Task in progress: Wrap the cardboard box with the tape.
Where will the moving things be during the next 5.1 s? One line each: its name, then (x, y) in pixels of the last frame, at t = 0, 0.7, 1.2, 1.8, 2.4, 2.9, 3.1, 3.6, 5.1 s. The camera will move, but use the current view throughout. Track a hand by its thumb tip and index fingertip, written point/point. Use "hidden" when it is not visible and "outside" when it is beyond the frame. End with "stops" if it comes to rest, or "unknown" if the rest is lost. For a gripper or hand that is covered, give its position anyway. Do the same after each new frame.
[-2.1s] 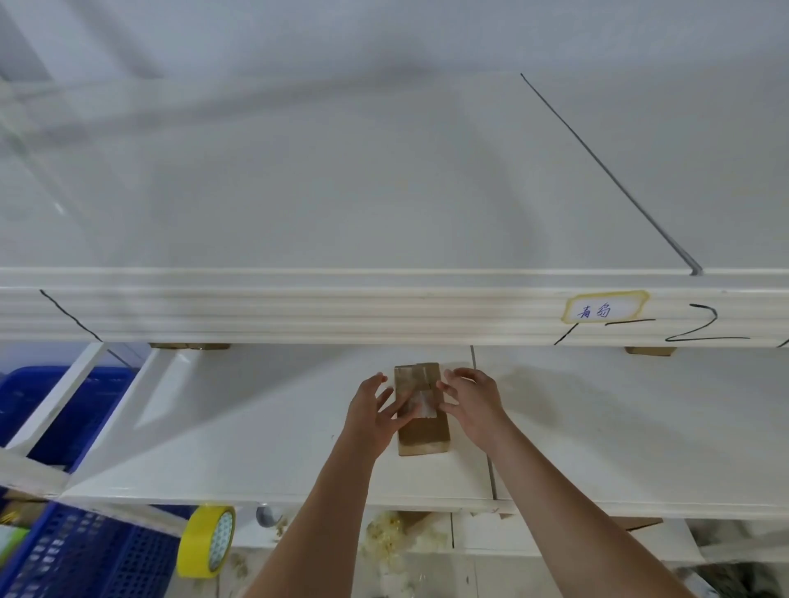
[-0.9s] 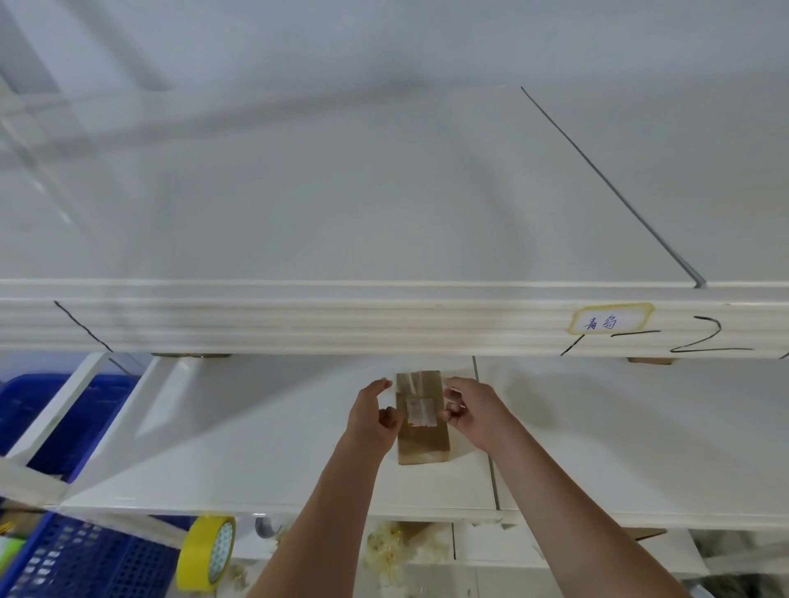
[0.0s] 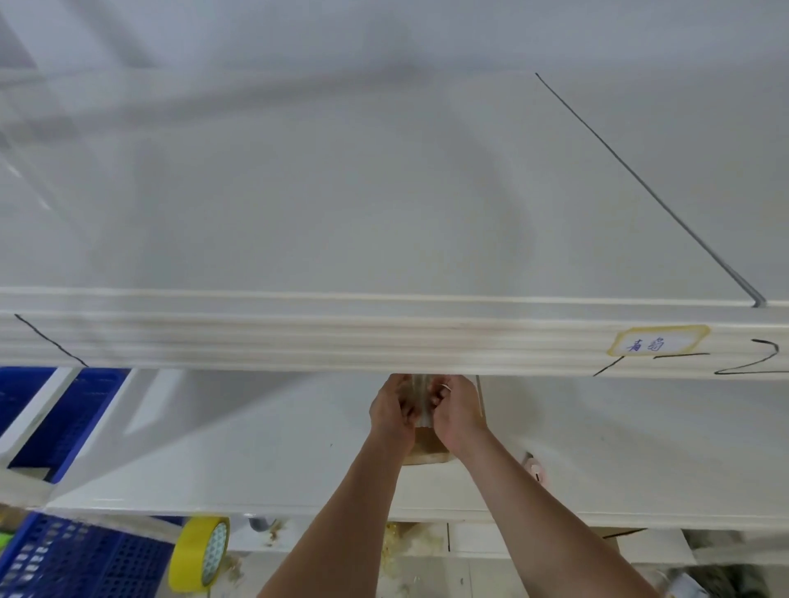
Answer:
left hand: (412, 384)/(411, 392) (401, 379)/(402, 383) (380, 416)/(373, 422) (375, 416)/(364, 422) (380, 426)/(367, 435) (391, 428)/(374, 440) (389, 438)/(379, 441) (392, 413)/(388, 416) (373, 418)/(381, 422)
right hand: (436, 381)/(438, 384) (448, 387)/(446, 385) (449, 406)/(451, 403) (450, 412)/(450, 410) (450, 418)/(449, 416) (443, 426)/(446, 420) (446, 438)/(449, 431) (438, 416)/(435, 417) (447, 402)/(439, 415)

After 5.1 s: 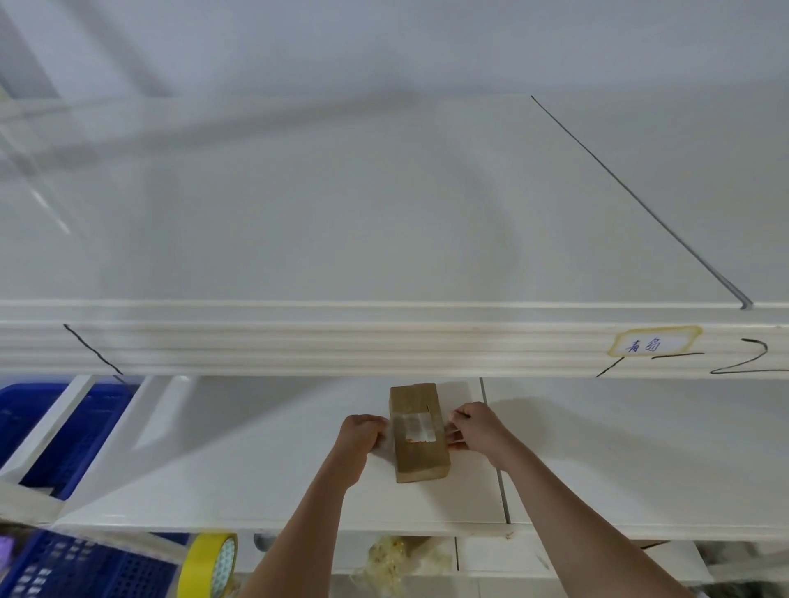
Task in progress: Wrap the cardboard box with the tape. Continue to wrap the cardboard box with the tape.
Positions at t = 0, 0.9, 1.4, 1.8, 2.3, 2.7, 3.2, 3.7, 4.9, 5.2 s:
left hand: (380, 431)/(388, 435) (394, 437)/(391, 439) (394, 428)/(391, 430) (388, 428)/(383, 434) (394, 428)/(389, 437) (399, 420)/(396, 428) (401, 426)/(400, 426) (411, 433)/(397, 441) (178, 559)/(174, 572) (199, 556)/(183, 550)
right hand: (453, 413)/(446, 427) (443, 432)/(443, 425) (446, 430)/(448, 427) (447, 432)/(447, 429) (448, 441)/(458, 427) (454, 420)/(453, 420) (448, 424)/(453, 416) (442, 432)/(454, 424) (297, 536)/(280, 533) (267, 537)/(250, 540)

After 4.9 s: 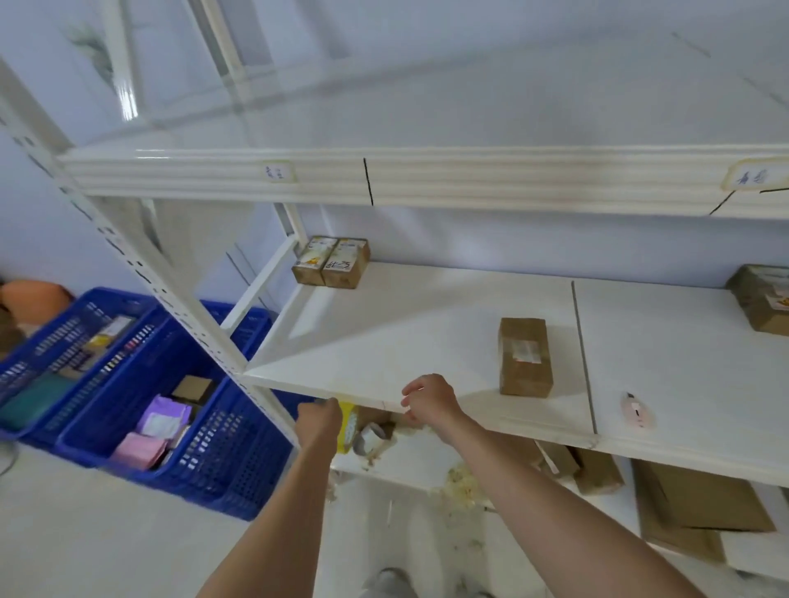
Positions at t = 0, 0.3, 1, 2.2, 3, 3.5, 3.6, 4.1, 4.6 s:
yellow roll of packing tape: (345, 427) (339, 428) (324, 434) (378, 396) (465, 366) (488, 359) (485, 358) (487, 341) (461, 351)
left hand: (329, 402)/(324, 413) (338, 410)/(324, 408) (328, 405)/(321, 415) (396, 362)/(380, 370) (492, 339)/(474, 350) (501, 339)/(495, 341) (499, 331)/(493, 339) (498, 316)/(476, 327) (495, 330)/(470, 335)
right hand: (417, 399)/(405, 394) (394, 396)/(382, 396) (344, 407)/(347, 409) (417, 357)/(416, 366) (527, 335)/(521, 344) (549, 333)/(548, 335) (546, 330)/(545, 332) (538, 324)/(542, 328) (546, 326)/(553, 330)

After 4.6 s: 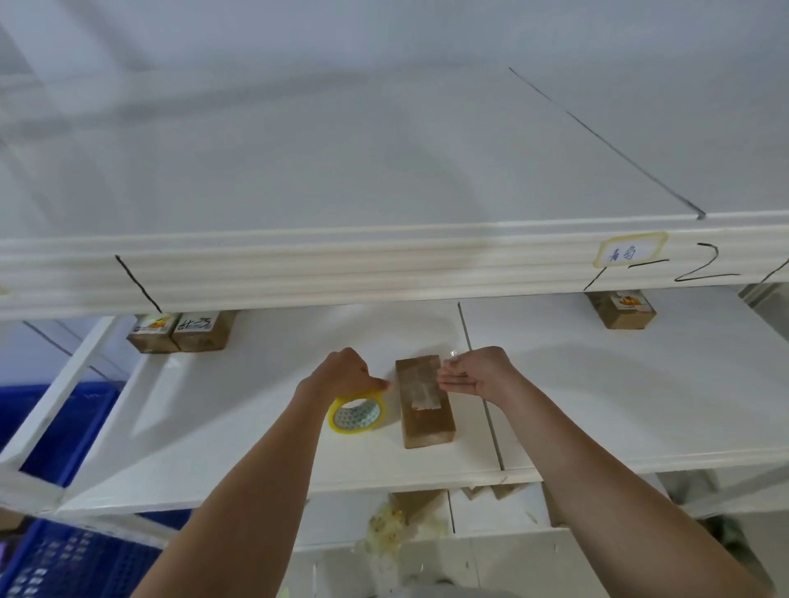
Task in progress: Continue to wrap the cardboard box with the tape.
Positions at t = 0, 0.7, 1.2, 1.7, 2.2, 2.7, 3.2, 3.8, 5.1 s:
small brown cardboard box: (424, 401) (424, 401) (424, 401) (425, 402) (417, 404) (418, 405) (411, 384) (409, 382) (411, 374)
left hand: (390, 381)/(364, 389) (407, 391)/(370, 387) (406, 393)/(370, 382) (406, 394)/(370, 381) (388, 380)/(364, 396) (380, 392)/(357, 395) (386, 386)/(352, 394) (390, 379)/(363, 382) (386, 372)/(355, 378)
right hand: (440, 369)/(447, 369) (456, 389)/(459, 392) (445, 396)/(455, 402) (433, 378)/(441, 387) (392, 396)/(416, 393) (394, 387)/(425, 377) (402, 368)/(418, 381) (383, 379)/(398, 388) (406, 378)/(401, 375)

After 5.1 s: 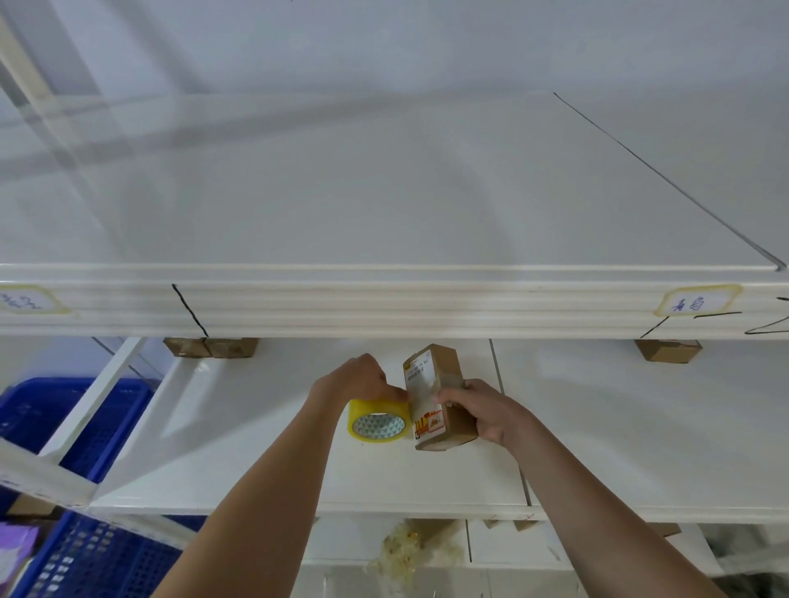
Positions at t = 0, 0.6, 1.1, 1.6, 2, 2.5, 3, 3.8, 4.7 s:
yellow roll of packing tape: (378, 419) (378, 410) (374, 415) (368, 415) (376, 396) (377, 410) stops
left hand: (412, 393)/(380, 396) (414, 393)/(390, 390) (392, 388)/(370, 397) (399, 392)/(370, 394) (407, 375)/(387, 382) (406, 389)/(394, 395) (400, 390)/(384, 400) (411, 383)/(386, 395) (413, 388)/(395, 401)
right hand: (432, 402)/(427, 397) (417, 388)/(420, 378) (419, 398)/(426, 389) (426, 393)/(426, 382) (439, 382)/(428, 374) (421, 388)/(424, 383) (429, 401)/(443, 379) (433, 381)/(429, 375) (419, 386)/(429, 383)

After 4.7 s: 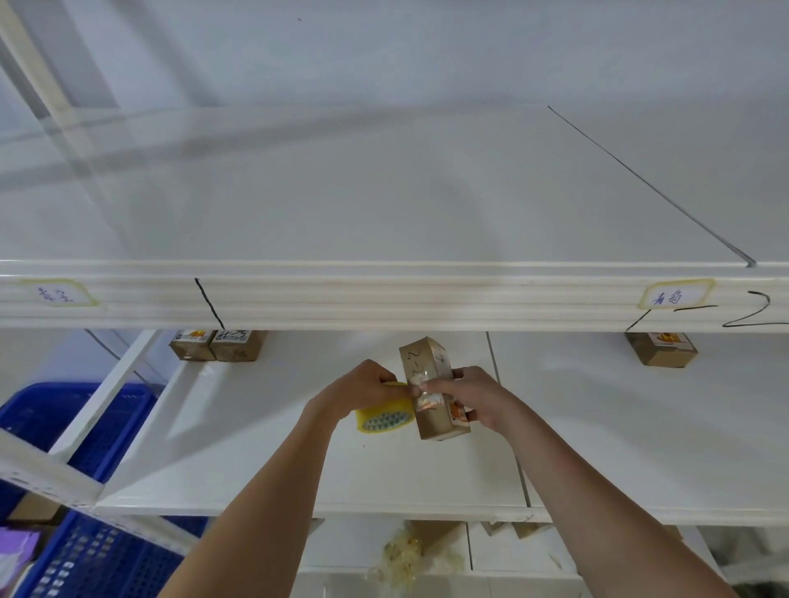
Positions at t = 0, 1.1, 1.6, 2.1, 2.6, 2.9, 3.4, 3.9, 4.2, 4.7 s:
left hand: (414, 389)/(396, 403) (405, 385)/(377, 406) (405, 388)/(372, 401) (420, 386)/(392, 395) (418, 379)/(396, 387) (405, 380)/(380, 392) (401, 392)/(373, 401) (412, 383)/(395, 392) (412, 394)/(397, 398) (410, 388)/(396, 399)
right hand: (420, 387)/(429, 385) (442, 382)/(445, 383) (435, 378)/(433, 379) (435, 374)/(424, 378) (420, 388)/(425, 376) (436, 382)/(439, 373) (432, 385)/(432, 378) (445, 369)/(436, 369) (419, 375)/(443, 374) (403, 398)/(441, 374)

